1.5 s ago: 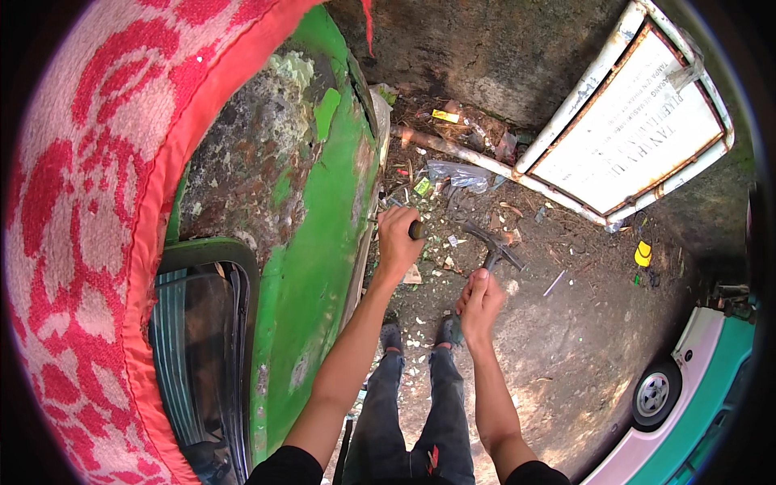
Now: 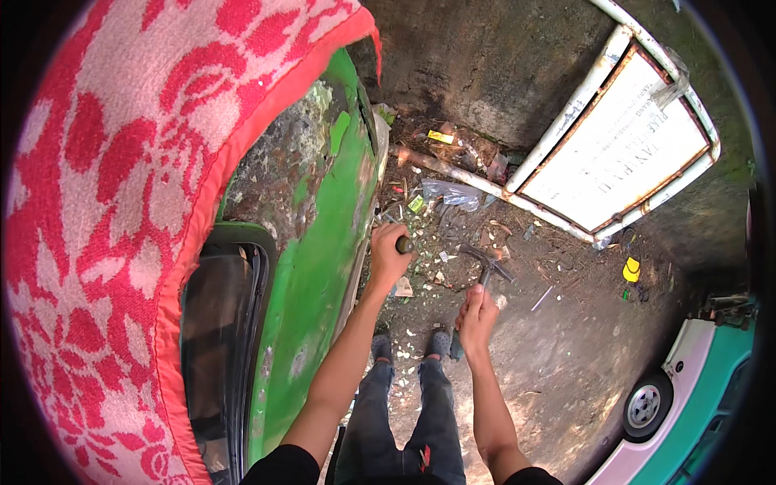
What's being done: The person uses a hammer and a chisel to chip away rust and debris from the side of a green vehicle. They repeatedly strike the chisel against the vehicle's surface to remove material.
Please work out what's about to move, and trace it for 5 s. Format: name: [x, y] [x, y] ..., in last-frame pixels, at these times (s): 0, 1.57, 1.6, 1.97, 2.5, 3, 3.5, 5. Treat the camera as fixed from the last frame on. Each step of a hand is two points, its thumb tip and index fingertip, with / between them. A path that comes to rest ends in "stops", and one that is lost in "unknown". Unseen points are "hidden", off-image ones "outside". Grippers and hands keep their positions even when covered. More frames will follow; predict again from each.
metal hammer with wrapped grip: [483, 280] [539, 368] [540, 371] [522, 400] [514, 358] [518, 317] [499, 292] [480, 300]
dark-handled screwdriver-style chisel: [398, 242] [417, 427] [418, 427] [418, 430] [423, 376] [433, 286] [388, 205] [374, 189]
left hand: [406, 247]/[403, 241] [430, 419]/[435, 423] [434, 419]/[438, 423] [445, 425]/[445, 426] [464, 360]/[444, 371] [467, 271]/[458, 275] [422, 197]/[408, 193] [406, 184]/[393, 178]
right hand: [476, 286]/[466, 305] [541, 374]/[522, 383] [543, 378]/[523, 386] [522, 405]/[505, 403] [522, 359]/[499, 369] [532, 312]/[504, 335] [510, 292]/[488, 324] [455, 312]/[447, 319]

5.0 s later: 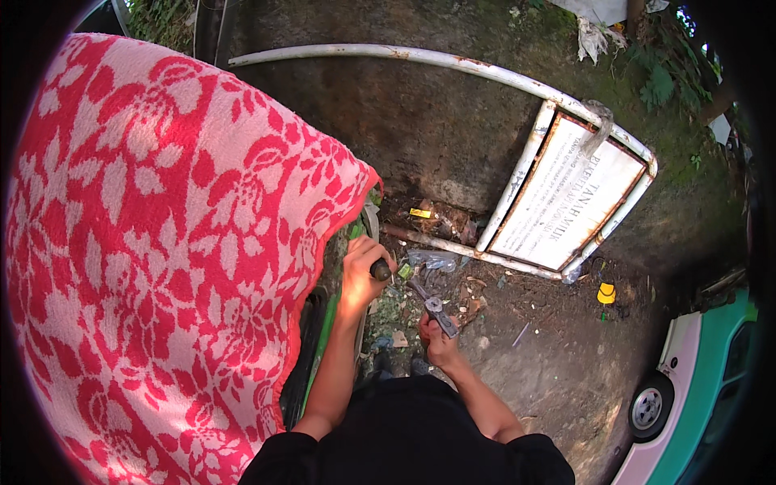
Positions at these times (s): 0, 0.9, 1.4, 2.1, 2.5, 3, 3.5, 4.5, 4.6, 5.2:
metal hammer with wrapped grip: [434, 315] [432, 322] [415, 306] [419, 311] [433, 309] [435, 313] [437, 299] [425, 293] [433, 296] [440, 305]
left hand: [390, 262]/[384, 260] [391, 264]/[385, 261] [400, 254]/[385, 260] [386, 267]/[394, 254] [388, 266]/[394, 254] [389, 259]/[393, 246] [391, 256]/[397, 242] [383, 245]/[386, 239] [386, 254]/[389, 245] [394, 264]/[399, 250]
right hand: [421, 321]/[419, 328] [417, 326]/[417, 335] [411, 319]/[414, 325] [413, 323]/[414, 326] [421, 318]/[420, 326] [421, 319]/[423, 331] [434, 308]/[428, 320] [420, 299]/[425, 319] [430, 301]/[427, 320] [442, 307]/[434, 328]

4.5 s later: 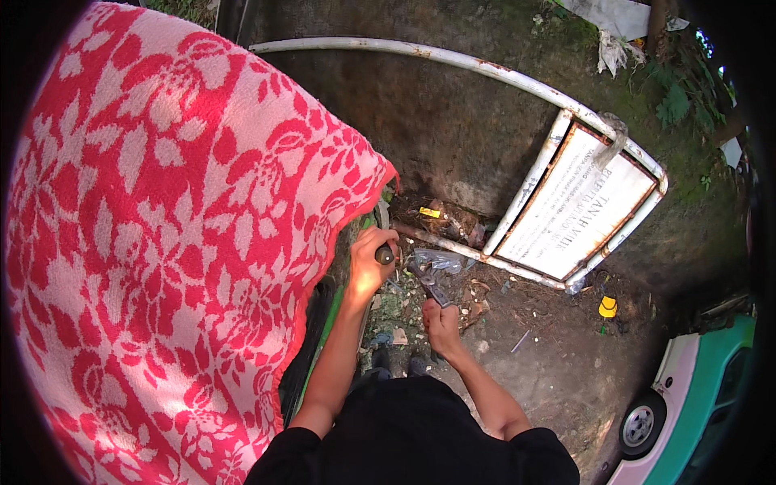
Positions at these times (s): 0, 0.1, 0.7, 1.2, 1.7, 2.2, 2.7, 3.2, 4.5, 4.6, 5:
metal hammer with wrapped grip: [430, 293] [438, 297] [444, 307] [442, 307] [435, 306] [443, 305] [431, 294] [454, 298] [450, 300] [451, 298] [464, 291]
dark-handled screwdriver-style chisel: [381, 252] [385, 259] [396, 265] [399, 264] [397, 263] [399, 260] [398, 260] [394, 259] [405, 255] [407, 253] [402, 248]
left hand: [393, 243]/[397, 237] [395, 252]/[399, 243] [402, 263]/[409, 249] [407, 258]/[411, 248] [406, 252]/[409, 245] [406, 254]/[411, 243] [408, 255]/[412, 245] [404, 254]/[410, 243] [412, 252]/[418, 239] stops
right hand: [425, 299]/[429, 319] [435, 302]/[430, 321] [447, 309]/[437, 330] [442, 314]/[436, 334] [431, 315]/[428, 330] [429, 313]/[428, 318] [431, 306]/[430, 316] [443, 305]/[437, 318] [449, 306]/[439, 319] [452, 303]/[441, 319] [463, 290]/[449, 308]

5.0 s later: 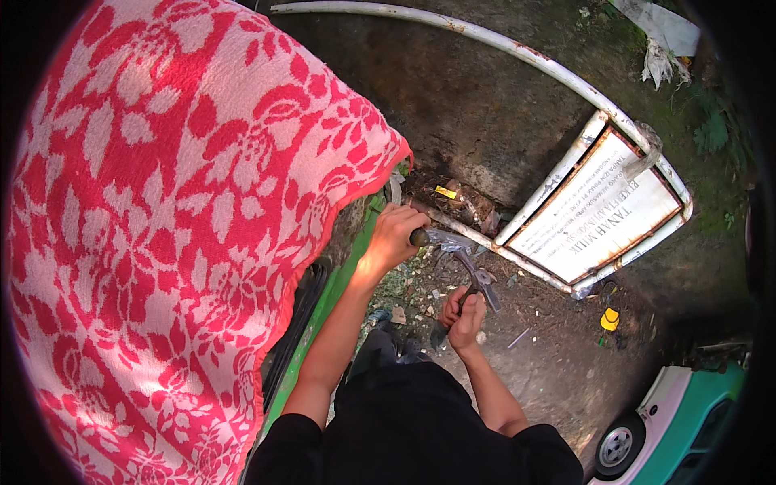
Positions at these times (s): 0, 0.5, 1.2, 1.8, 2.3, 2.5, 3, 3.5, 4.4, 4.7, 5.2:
metal hammer with wrapped grip: [469, 291] [462, 279] [494, 237] [492, 218] [484, 215] [488, 210] [487, 216] [495, 198] [476, 194] [501, 189] [504, 186]
dark-handled screwdriver-style chisel: [410, 234] [412, 232] [418, 215] [414, 199] [409, 192] [407, 197] [407, 193] stops
left hand: [416, 236]/[424, 225] [417, 235]/[423, 223] [439, 234]/[450, 210] [439, 210]/[450, 188] [432, 197]/[439, 181] [431, 196]/[440, 180] [431, 199]/[440, 181] [430, 201]/[437, 180] [428, 192]/[435, 177] [426, 191]/[432, 175] [426, 189]/[431, 173]
right hand: [468, 291]/[451, 306] [468, 282]/[452, 303] [497, 237]/[485, 248] [498, 210]/[486, 220] [487, 209]/[470, 206] [490, 207]/[474, 202] [488, 210]/[473, 207] [497, 195]/[485, 203] [487, 188]/[480, 199] [495, 184]/[488, 194] [502, 183]/[495, 193]

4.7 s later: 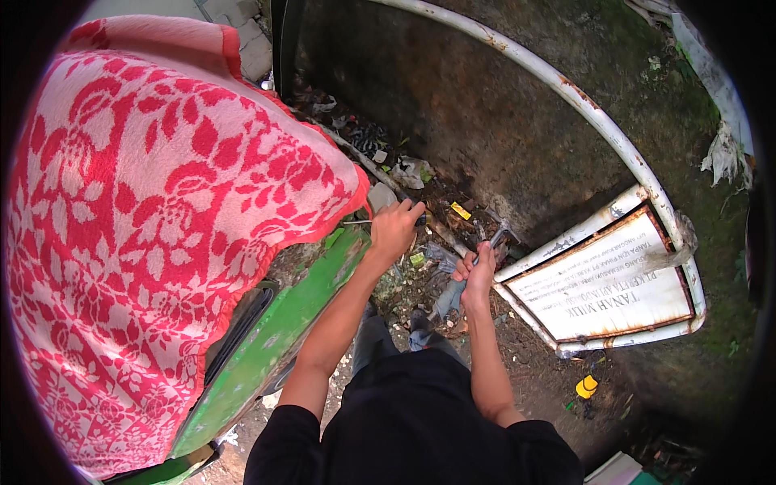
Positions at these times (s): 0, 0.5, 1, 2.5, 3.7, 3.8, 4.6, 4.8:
metal hammer with wrapped grip: [489, 247] [493, 245] [483, 237] [461, 238] [457, 242] [457, 242] [477, 240] [476, 247]
right hand: [483, 240]/[473, 248] [492, 241]/[481, 249] [473, 236]/[466, 249] [458, 241]/[456, 255] [470, 239]/[462, 250] [465, 240]/[458, 253] [474, 239]/[466, 250] [472, 246]/[465, 256]

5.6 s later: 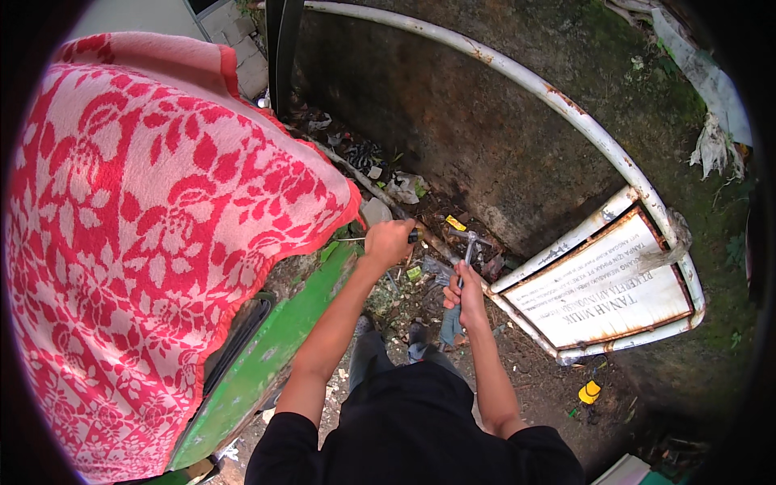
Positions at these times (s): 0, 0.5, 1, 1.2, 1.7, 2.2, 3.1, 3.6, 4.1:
metal hammer with wrapped grip: [467, 259] [463, 257] [457, 253] [474, 248] [451, 254] [456, 258] [468, 244] [475, 251] [462, 251]
left hand: [409, 244]/[407, 231] [409, 244]/[407, 232] [408, 233]/[402, 224] [408, 231]/[403, 223] [406, 236]/[402, 226] [407, 237]/[403, 225] [405, 240]/[407, 222] [406, 238]/[406, 221] [397, 236]/[394, 222]
right hand: [463, 261]/[457, 272] [458, 258]/[453, 269] [448, 258]/[448, 265] [462, 251]/[461, 259] [450, 258]/[450, 264] [447, 265]/[447, 272] [458, 250]/[457, 255] [466, 257]/[466, 263] [450, 258]/[450, 264]

